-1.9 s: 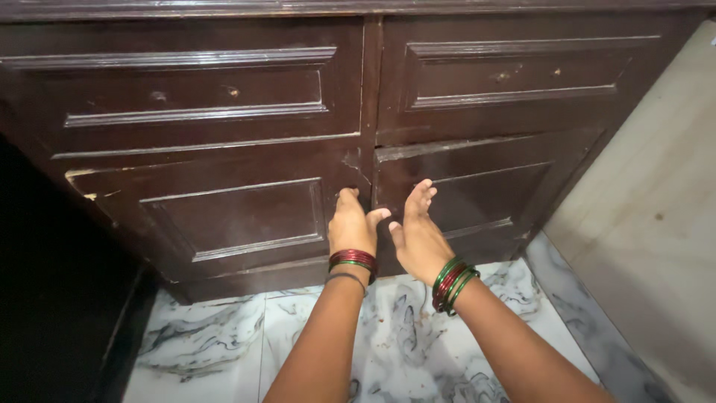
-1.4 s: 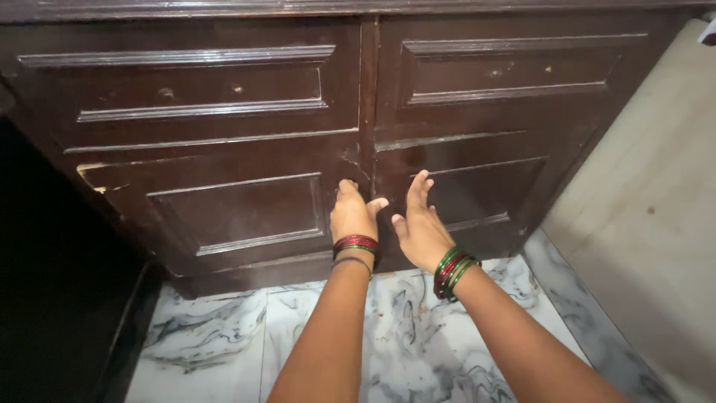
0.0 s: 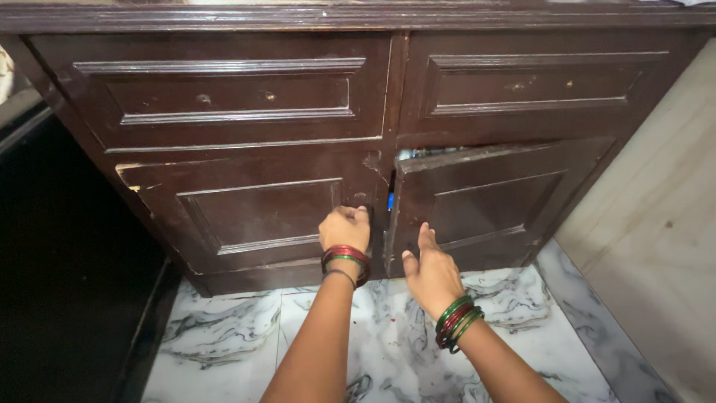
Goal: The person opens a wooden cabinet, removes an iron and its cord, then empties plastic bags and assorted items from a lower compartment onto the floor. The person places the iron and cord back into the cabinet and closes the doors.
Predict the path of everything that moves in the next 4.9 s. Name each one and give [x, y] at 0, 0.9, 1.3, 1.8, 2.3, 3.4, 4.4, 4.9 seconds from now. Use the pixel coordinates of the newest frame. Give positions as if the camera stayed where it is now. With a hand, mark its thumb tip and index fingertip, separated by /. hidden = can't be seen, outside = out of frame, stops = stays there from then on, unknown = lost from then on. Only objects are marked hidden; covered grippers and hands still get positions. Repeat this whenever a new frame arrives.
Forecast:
brown cabinet door with chipped corner: [257, 213] [253, 211] [258, 212] [248, 216] [257, 230] [261, 291] [143, 287] [142, 286]
brown panelled cabinet door: [496, 207] [494, 208] [500, 209] [493, 209] [493, 221] stops
left hand: [363, 206]/[356, 215] [357, 188]/[365, 201] [358, 190]/[363, 201] [348, 192]/[356, 204] [356, 226]/[361, 238] [266, 203]/[187, 190] [148, 237]/[128, 236] [152, 227]/[119, 229]
right hand: [408, 254]/[429, 224] [399, 252]/[400, 243] [400, 251]/[400, 244] [398, 251]/[397, 244] [374, 253]/[390, 212] [278, 339]/[318, 300] outside/[140, 345] outside/[138, 317]

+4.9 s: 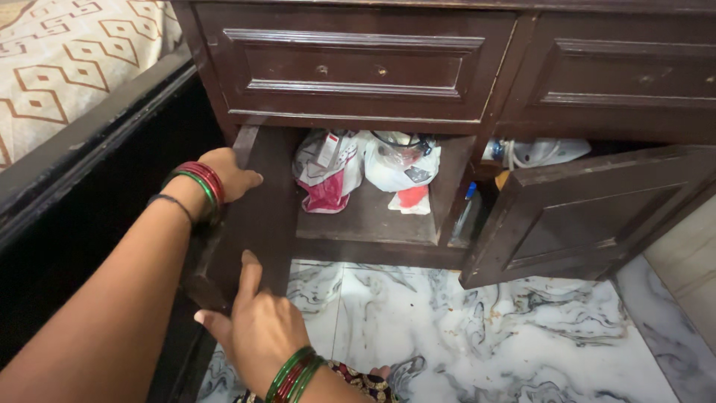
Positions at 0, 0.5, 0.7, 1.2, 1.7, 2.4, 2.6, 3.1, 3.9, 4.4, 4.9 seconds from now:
brown cabinet door with chipped corner: [248, 229] [235, 241] [235, 241] [238, 233] [254, 225] [252, 244] [257, 239] [246, 233] [253, 237] stops
left hand: [261, 180]/[233, 179] [251, 177]/[221, 172] [249, 175]/[224, 173] [248, 169]/[229, 167] [250, 170]/[231, 165] [251, 172]/[233, 168] [250, 173]/[228, 166] [251, 180]/[216, 168] [337, 221]/[323, 195] [342, 223]/[322, 202] [361, 218]/[334, 180]
right hand: [200, 319]/[258, 251] [240, 308]/[278, 238] [235, 306]/[276, 235] [177, 317]/[238, 228] [167, 308]/[231, 231] [211, 326]/[259, 243] [196, 330]/[252, 243] [193, 332]/[249, 233] [269, 324]/[277, 265] [336, 265]/[350, 223] [382, 192]/[404, 146]

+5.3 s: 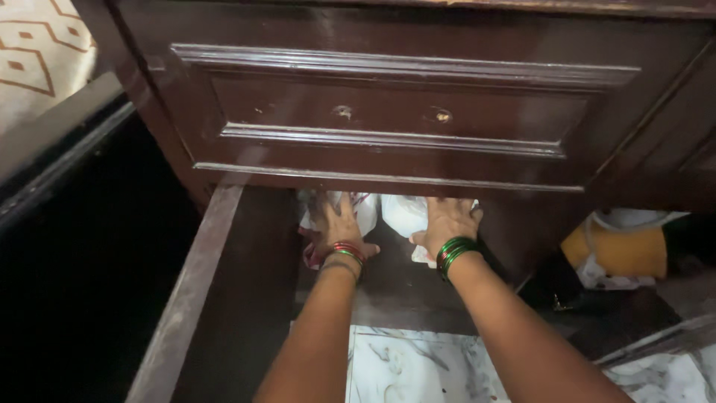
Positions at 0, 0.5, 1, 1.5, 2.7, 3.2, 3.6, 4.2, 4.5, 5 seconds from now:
black cord with earphones: hidden hidden [409, 219] [410, 241] [435, 277] outside outside outside stops
clear plastic bag of assorted items: [420, 209] [415, 208] [410, 211] [416, 221] [418, 247] [418, 247] [418, 247] [423, 239] [417, 234] [415, 241]
white bag with purple lettering: [339, 210] [334, 217] [334, 222] [335, 230] [329, 241] [327, 241] [334, 245] stops
pink plastic bag: [313, 249] [313, 249] [313, 249] [313, 249] [313, 249] [357, 314] [362, 311] [343, 337] stops
small red and white box: [334, 201] [344, 203] [353, 205] [358, 220] [350, 249] [340, 245] stops
white plastic bag with blue print: [412, 215] [406, 223] [403, 235] [417, 253] [467, 298] stops
left hand: [377, 253]/[341, 186] [350, 193]/[326, 201] [356, 237]/[366, 213] [365, 257]/[373, 226] [358, 298]/[364, 266] [318, 276]/[336, 278] [366, 295]/[352, 287] [445, 314]/[414, 223] [421, 304]/[406, 226] [395, 318]/[388, 272]
right hand: [413, 241]/[429, 190] [432, 234]/[432, 202] [439, 226]/[432, 200] [431, 266]/[424, 224] [438, 349]/[415, 306] outside/[366, 396] outside [424, 345]/[435, 313] [432, 344]/[443, 307] [433, 322]/[452, 298]

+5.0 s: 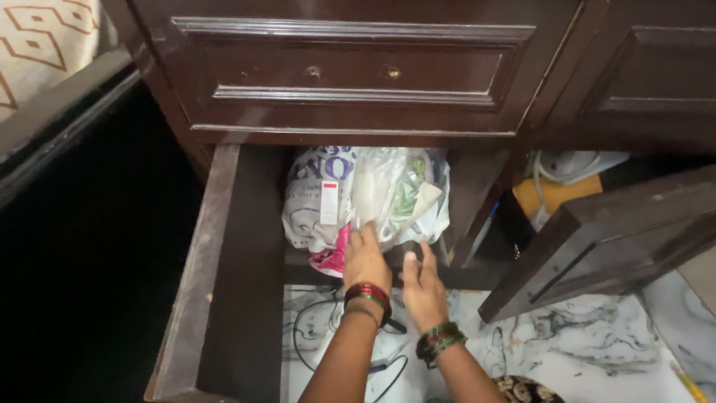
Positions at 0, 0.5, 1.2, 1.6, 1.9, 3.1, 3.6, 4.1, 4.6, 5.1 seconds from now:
clear plastic bag of assorted items: [392, 196] [397, 214] [392, 227] [397, 256] [401, 266] [410, 329] [405, 331] [397, 357] [370, 323] [370, 323]
left hand: [377, 261]/[370, 223] [369, 297]/[367, 257] [385, 330]/[382, 296] [415, 349]/[398, 323] [383, 291]/[378, 304] [364, 283]/[351, 281] [349, 303]/[354, 297] [355, 292]/[340, 272] [342, 280]/[305, 245] [341, 286]/[304, 247]
right hand: [409, 257]/[425, 241] [376, 233]/[444, 204] [395, 263]/[433, 231] [402, 302]/[417, 267] [409, 305]/[412, 276] [448, 349]/[435, 338] [417, 322]/[413, 297] [399, 346]/[381, 321] [351, 264]/[349, 203] [351, 249]/[331, 219]

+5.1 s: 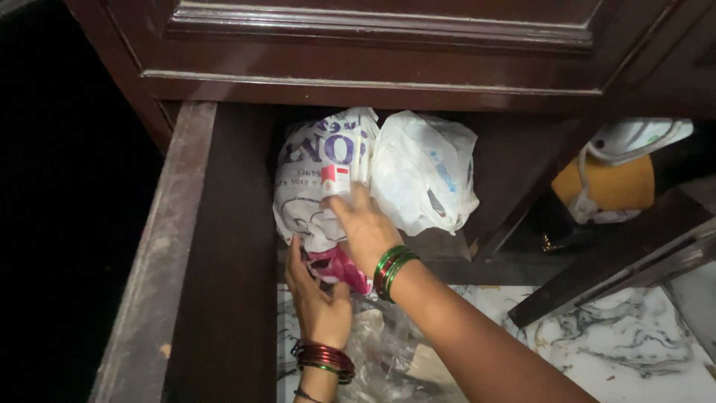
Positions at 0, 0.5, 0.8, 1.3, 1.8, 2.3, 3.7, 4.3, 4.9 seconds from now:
white bag with purple lettering: [322, 179] [329, 195] [337, 217] [364, 258] [388, 298] [395, 330] [419, 355] stops
pink plastic bag: [339, 269] [369, 272] [395, 295] [461, 332] [529, 381] [533, 395] [535, 377] stops
small red and white box: [336, 184] [361, 198] [376, 220] [411, 260] [431, 301] [443, 333] [429, 321] stops
white plastic bag with blue print: [423, 172] [423, 172] [423, 172] [423, 172] [423, 172] [423, 172] [420, 176] [408, 190] [386, 230]
left hand: [338, 285]/[292, 238] [324, 272]/[284, 242] [310, 258]/[284, 245] [315, 250]/[276, 238] [306, 249]/[293, 239] [331, 264]/[325, 306] [375, 265]/[332, 222] [397, 283]/[336, 215] [360, 262]/[317, 213]
right hand: [350, 240]/[326, 203] [385, 253]/[360, 223] [402, 270]/[378, 241] [445, 306]/[421, 279] [480, 325]/[449, 318] [477, 337]/[464, 342] [408, 231]/[444, 139] [397, 242]/[408, 211] [398, 241]/[418, 203]

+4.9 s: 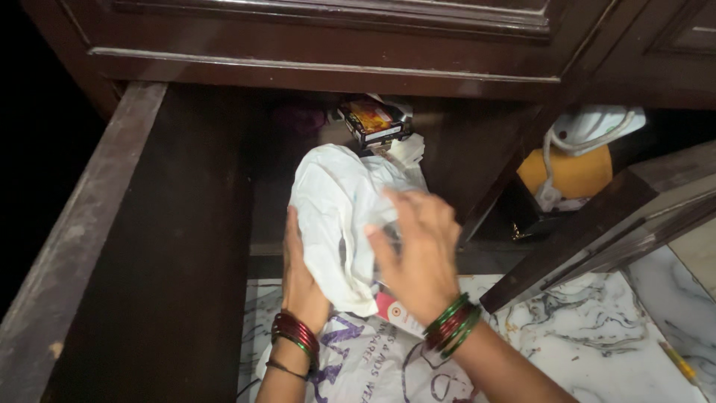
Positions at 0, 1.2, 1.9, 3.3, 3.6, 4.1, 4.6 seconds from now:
white plastic bag with blue print: [352, 222] [372, 275] [429, 317] [418, 311] stops
red fluffy pom-pom: hidden [415, 206] [415, 206] [402, 211] [397, 218] [398, 236] [398, 236]
paper scraps and small cards: [403, 151] [403, 151] [403, 151] [403, 151] [403, 151] [384, 166] [372, 187]
left hand: [333, 256]/[289, 207] [308, 249]/[306, 214] [409, 312]/[400, 308] [337, 252]/[305, 217] [338, 253]/[307, 217] [342, 255]/[311, 215] [347, 252]/[312, 216]
right hand: [368, 234]/[390, 196] [443, 287]/[413, 241] [439, 260]/[440, 243] [370, 222]/[385, 185] [383, 225]/[384, 216] [368, 216]/[379, 178] [390, 196]/[399, 170]

